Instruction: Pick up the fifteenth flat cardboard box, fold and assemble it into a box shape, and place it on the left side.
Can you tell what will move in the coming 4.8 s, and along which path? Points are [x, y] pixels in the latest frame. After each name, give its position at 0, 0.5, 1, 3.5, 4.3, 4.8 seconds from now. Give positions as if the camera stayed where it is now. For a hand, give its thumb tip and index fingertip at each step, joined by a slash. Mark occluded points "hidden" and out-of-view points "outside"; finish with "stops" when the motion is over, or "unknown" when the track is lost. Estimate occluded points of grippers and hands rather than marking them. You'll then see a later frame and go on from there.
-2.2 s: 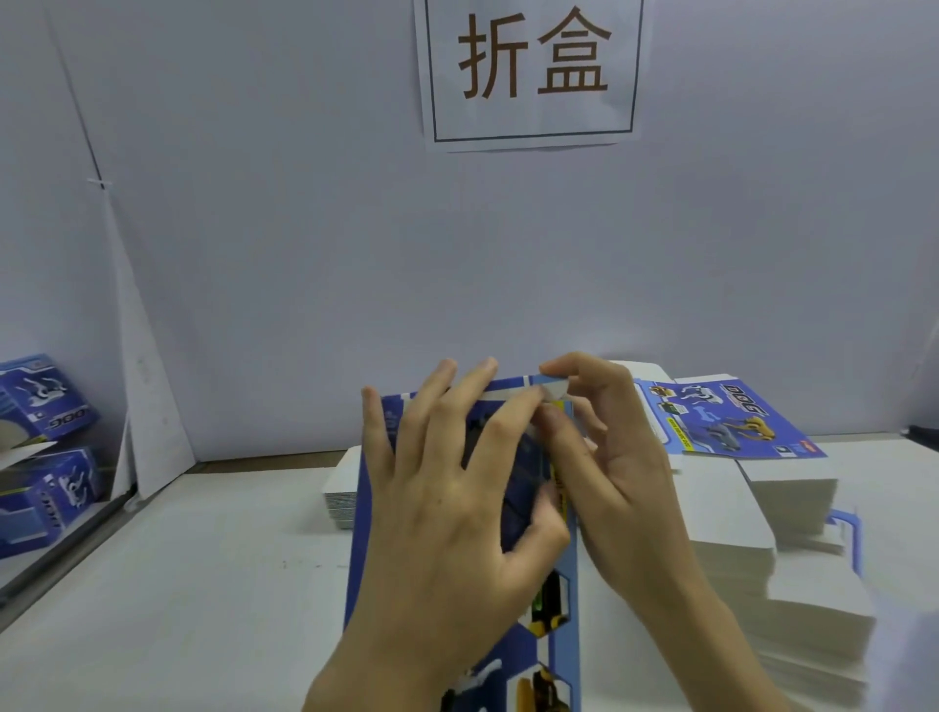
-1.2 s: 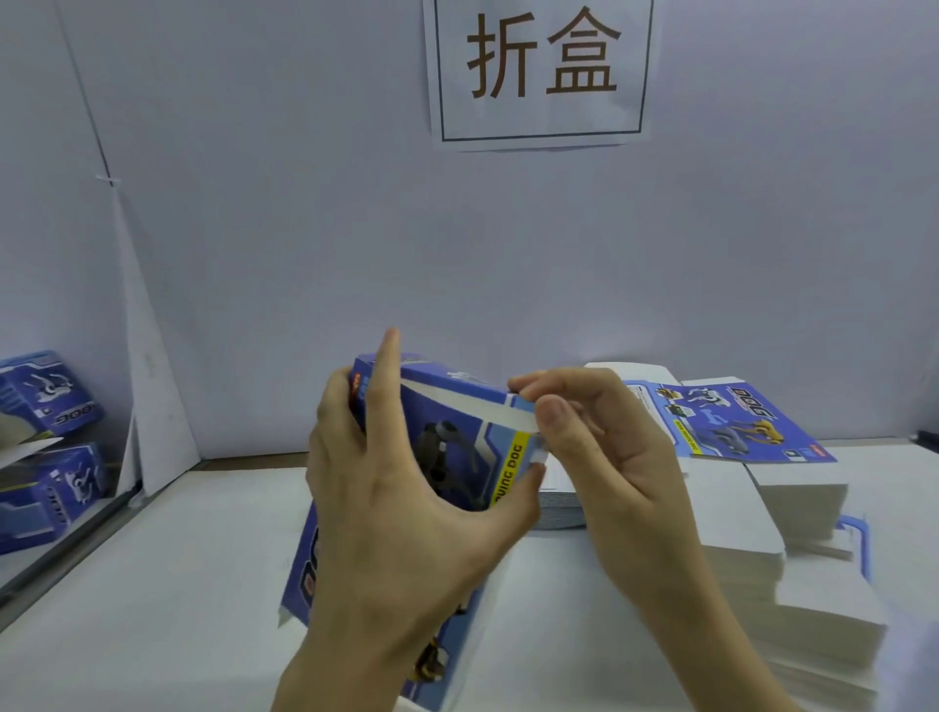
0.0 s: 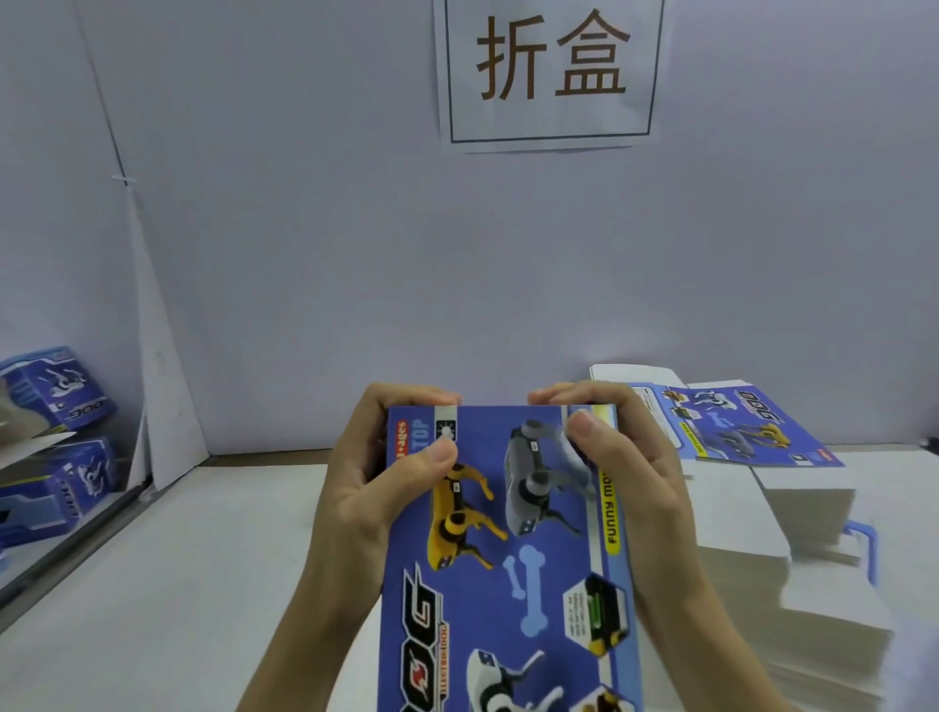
blue robot dog toy box: [509, 565] [500, 475] [494, 419] [557, 422] [480, 352] [490, 335]

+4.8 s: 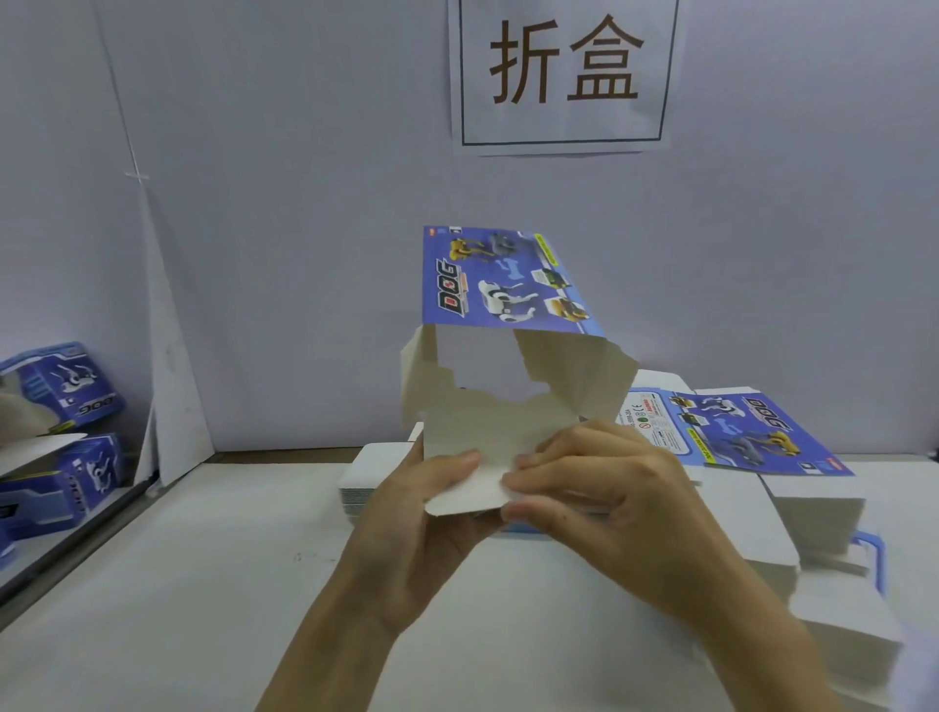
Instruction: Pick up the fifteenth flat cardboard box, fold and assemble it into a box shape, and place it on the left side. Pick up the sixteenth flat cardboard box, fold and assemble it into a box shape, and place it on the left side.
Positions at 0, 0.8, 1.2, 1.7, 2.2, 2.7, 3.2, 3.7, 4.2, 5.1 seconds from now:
blue robot dog toy box: [506, 338] [515, 341] [444, 428] [219, 353] outside hidden hidden hidden hidden hidden
blue robot dog toy box: [469, 468] [469, 468] [469, 468] [469, 468] [469, 468] [478, 457] [460, 457] [491, 413] [533, 414] [532, 468]
left hand: [483, 457]/[509, 411] [416, 409]/[469, 401] [396, 518]/[348, 386] [163, 388]/[173, 394] [389, 449]/[388, 424] [473, 493]/[485, 456] [421, 504]/[452, 478] [361, 398]/[377, 363] [468, 426]/[434, 356] [437, 451]/[448, 438]
right hand: [499, 504]/[498, 484] [572, 419]/[549, 422] [670, 463]/[633, 474] [649, 443]/[593, 426] [575, 448]/[543, 453] [528, 492]/[517, 485] [533, 487]/[522, 477] [593, 407]/[578, 379] [596, 456]/[550, 412] [588, 436]/[570, 445]

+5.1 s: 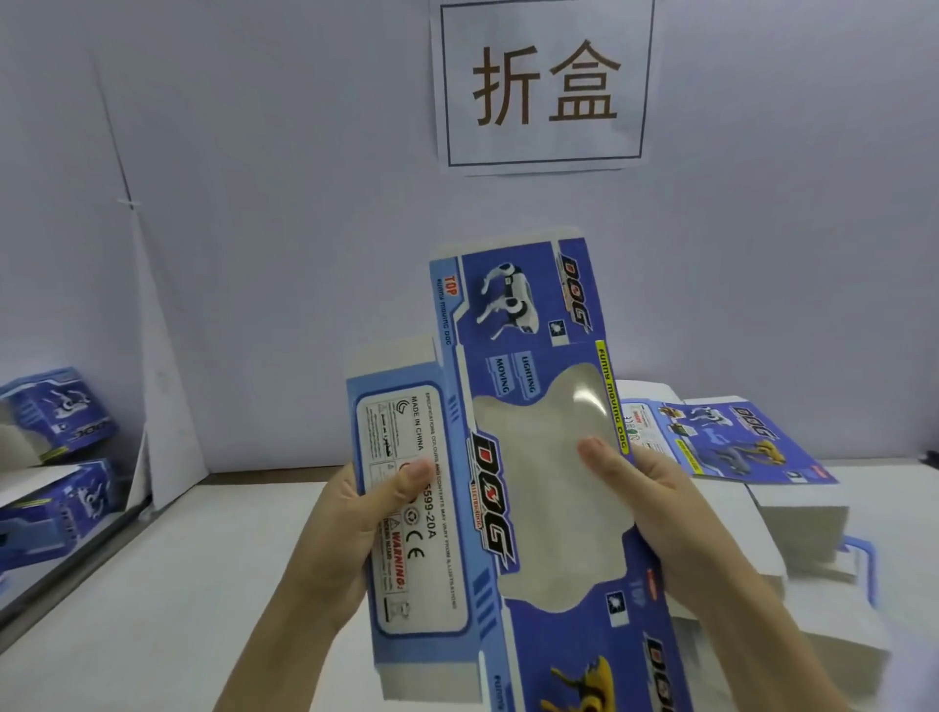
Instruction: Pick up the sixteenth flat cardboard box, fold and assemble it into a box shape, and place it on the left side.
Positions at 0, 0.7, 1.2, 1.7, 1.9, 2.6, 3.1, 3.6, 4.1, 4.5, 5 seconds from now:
blue robot dog toy box: [506, 492] [519, 462] [467, 479] [517, 511] [527, 505] [533, 504] [507, 516] [495, 513] [511, 500] [462, 492] [457, 503]
left hand: [423, 471]/[435, 458] [433, 451]/[389, 414] [399, 439]/[408, 423] [484, 486]/[459, 420] [511, 508]/[449, 407] [489, 513]/[495, 435] [419, 432]/[409, 403] [623, 593]/[447, 363] [604, 603]/[526, 458] [561, 561]/[501, 459] [566, 577]/[515, 470]
right hand: [569, 454]/[554, 462] [602, 422]/[574, 428] [556, 441]/[562, 377] [517, 492]/[552, 383] [541, 502]/[545, 419] [594, 500]/[563, 402] [552, 456]/[543, 429] [612, 414]/[605, 457] [643, 401]/[645, 351] [579, 451]/[532, 410] [534, 496]/[514, 393]

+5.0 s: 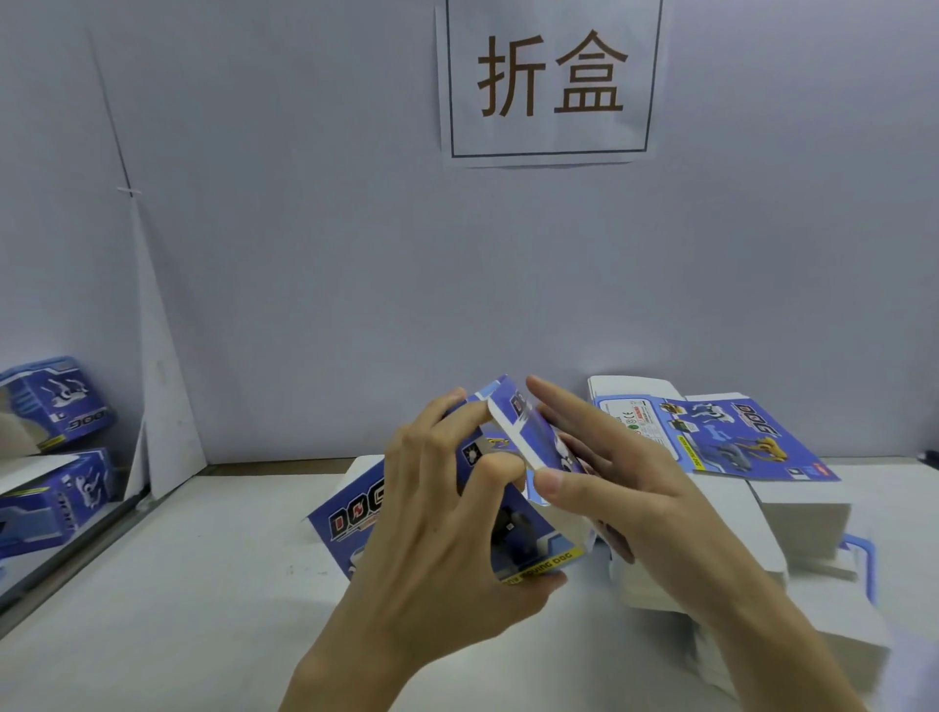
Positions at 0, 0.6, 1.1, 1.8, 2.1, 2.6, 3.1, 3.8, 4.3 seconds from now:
blue robot dog toy box: [462, 492] [463, 495] [462, 491] [490, 572] [503, 577] [500, 584] [508, 580] [438, 518] [491, 470]
left hand: [567, 570]/[519, 462] [571, 582]/[521, 461] [577, 558]/[520, 451] [482, 486]/[454, 393] [486, 467]/[459, 396] [475, 458]/[442, 451] [485, 446]/[446, 444] [335, 432]/[372, 437] [406, 470]/[452, 480]
right hand: [538, 488]/[518, 384] [541, 447]/[517, 371] [514, 454]/[477, 404] [580, 435]/[532, 423] [578, 428]/[553, 415] [538, 454]/[542, 435] [552, 455]/[564, 440] [597, 496]/[553, 474] [538, 456]/[525, 426]

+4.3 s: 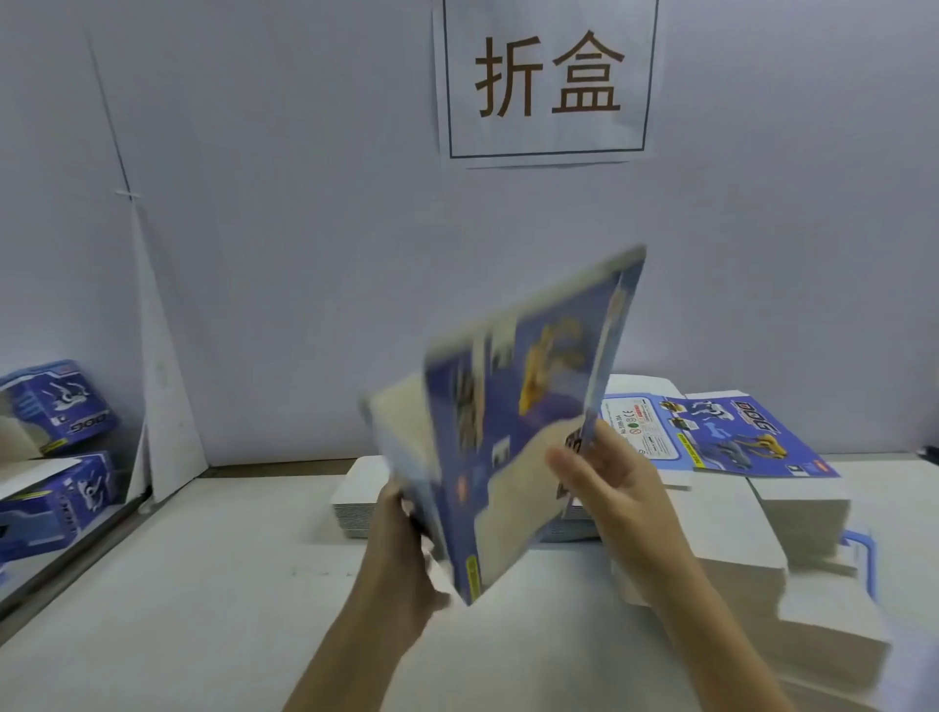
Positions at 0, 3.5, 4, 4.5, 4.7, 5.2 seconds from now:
blue robot dog toy box: [491, 470] hidden [399, 394] [431, 392] [375, 377] [385, 391]

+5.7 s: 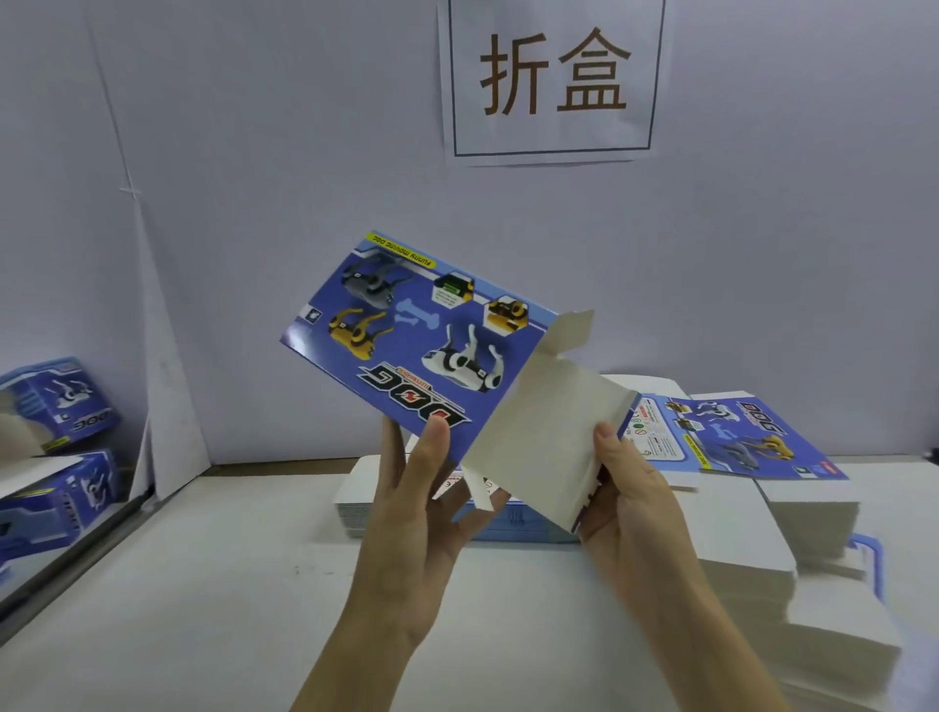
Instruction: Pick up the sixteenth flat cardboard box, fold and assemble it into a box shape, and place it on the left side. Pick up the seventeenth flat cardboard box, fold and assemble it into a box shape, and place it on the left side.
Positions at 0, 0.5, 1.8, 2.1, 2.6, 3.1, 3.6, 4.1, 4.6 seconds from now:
blue robot dog toy box: [423, 352] [188, 398] hidden hidden hidden hidden hidden hidden hidden
blue robot dog toy box: hidden [464, 472] [399, 405] [442, 407] [504, 430] [496, 463] [504, 469] [487, 452] [481, 468]
left hand: [455, 436]/[435, 394] [200, 425]/[182, 419] [342, 453]/[345, 438] [324, 415]/[319, 377] [397, 429]/[387, 381] [444, 472]/[408, 413] [449, 476]/[430, 445] [510, 470]/[440, 386] [546, 561]/[429, 359]
right hand: [595, 423]/[571, 413] [488, 541]/[484, 558] [511, 509]/[502, 488] [527, 445]/[532, 412] [589, 429]/[593, 390] [535, 473]/[551, 460] [579, 457]/[552, 456] [526, 439]/[511, 420] [480, 542]/[486, 434]

